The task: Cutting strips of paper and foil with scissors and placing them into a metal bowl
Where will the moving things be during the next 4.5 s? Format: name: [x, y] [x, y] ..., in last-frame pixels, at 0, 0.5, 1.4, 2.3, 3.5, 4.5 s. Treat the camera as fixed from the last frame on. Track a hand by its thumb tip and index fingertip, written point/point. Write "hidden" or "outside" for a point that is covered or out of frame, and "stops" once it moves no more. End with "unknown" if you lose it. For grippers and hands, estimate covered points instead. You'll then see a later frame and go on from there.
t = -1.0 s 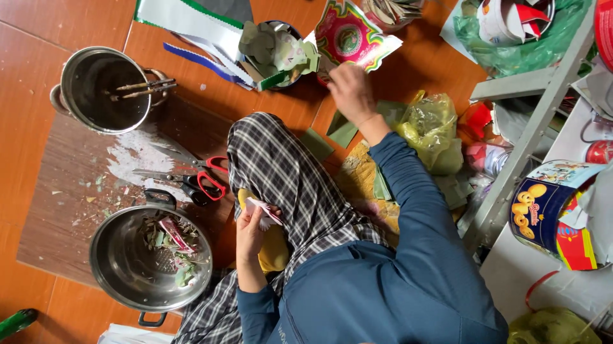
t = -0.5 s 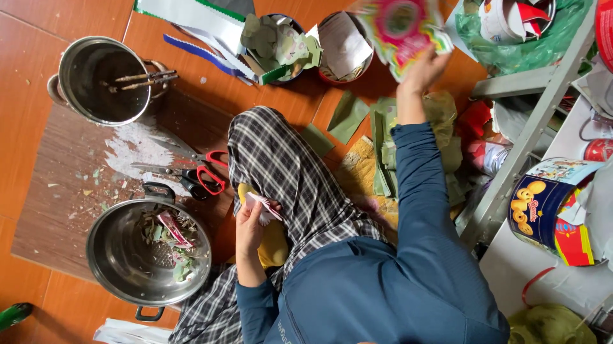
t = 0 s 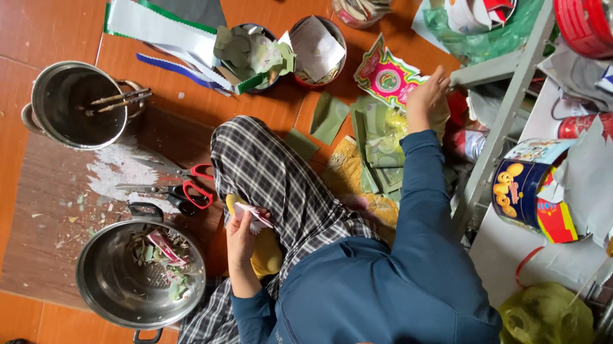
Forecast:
round tin of red and white paper: [481, 11] [481, 11] [366, 107] [361, 111] [359, 100] [359, 100]
small folded white and red paper cutouts: [253, 216] [253, 212] [258, 226] stops
bunch of red and white paper sheets: [490, 9] [490, 9] [368, 116] [356, 116] [385, 97] [379, 88]
left hand: [247, 212]/[256, 208] [246, 209]/[255, 206] [249, 222]/[254, 218] [251, 226]/[260, 223] stops
right hand: [426, 88]/[440, 64] [465, 43]/[494, 1] [352, 128]/[354, 131] [347, 116]/[370, 82] [364, 124]/[359, 93] [369, 91]/[357, 83]

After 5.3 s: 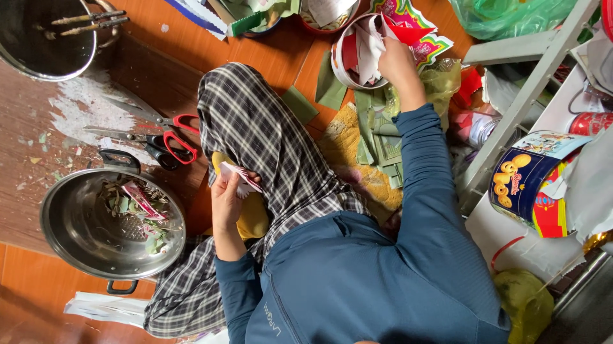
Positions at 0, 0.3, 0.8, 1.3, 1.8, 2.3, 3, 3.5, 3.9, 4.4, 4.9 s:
small folded white and red paper cutouts: [241, 179] [242, 181] [241, 179] [249, 155] hidden hidden hidden hidden hidden hidden hidden
bunch of red and white paper sheets: [391, 36] [388, 33] [393, 31] [390, 17] stops
left hand: [234, 174]/[242, 170] [235, 176]/[243, 171] [235, 175]/[242, 171] [247, 151]/[247, 142] [259, 156]/[250, 136] [283, 169]/[278, 158] [246, 314]/[237, 318] [215, 314]/[208, 314] [244, 191]/[215, 182] [250, 171]/[234, 157] [239, 186]/[221, 162]
right hand: [387, 55]/[385, 40] [387, 50]/[381, 43] [371, 77]/[369, 53] [270, 166]/[269, 159] [358, 49]/[360, 45] [234, 127]/[228, 128] [232, 160]/[238, 158] [199, 205]/[193, 197] [179, 143]/[176, 141] [198, 120]/[200, 119] [314, 93]/[312, 95]

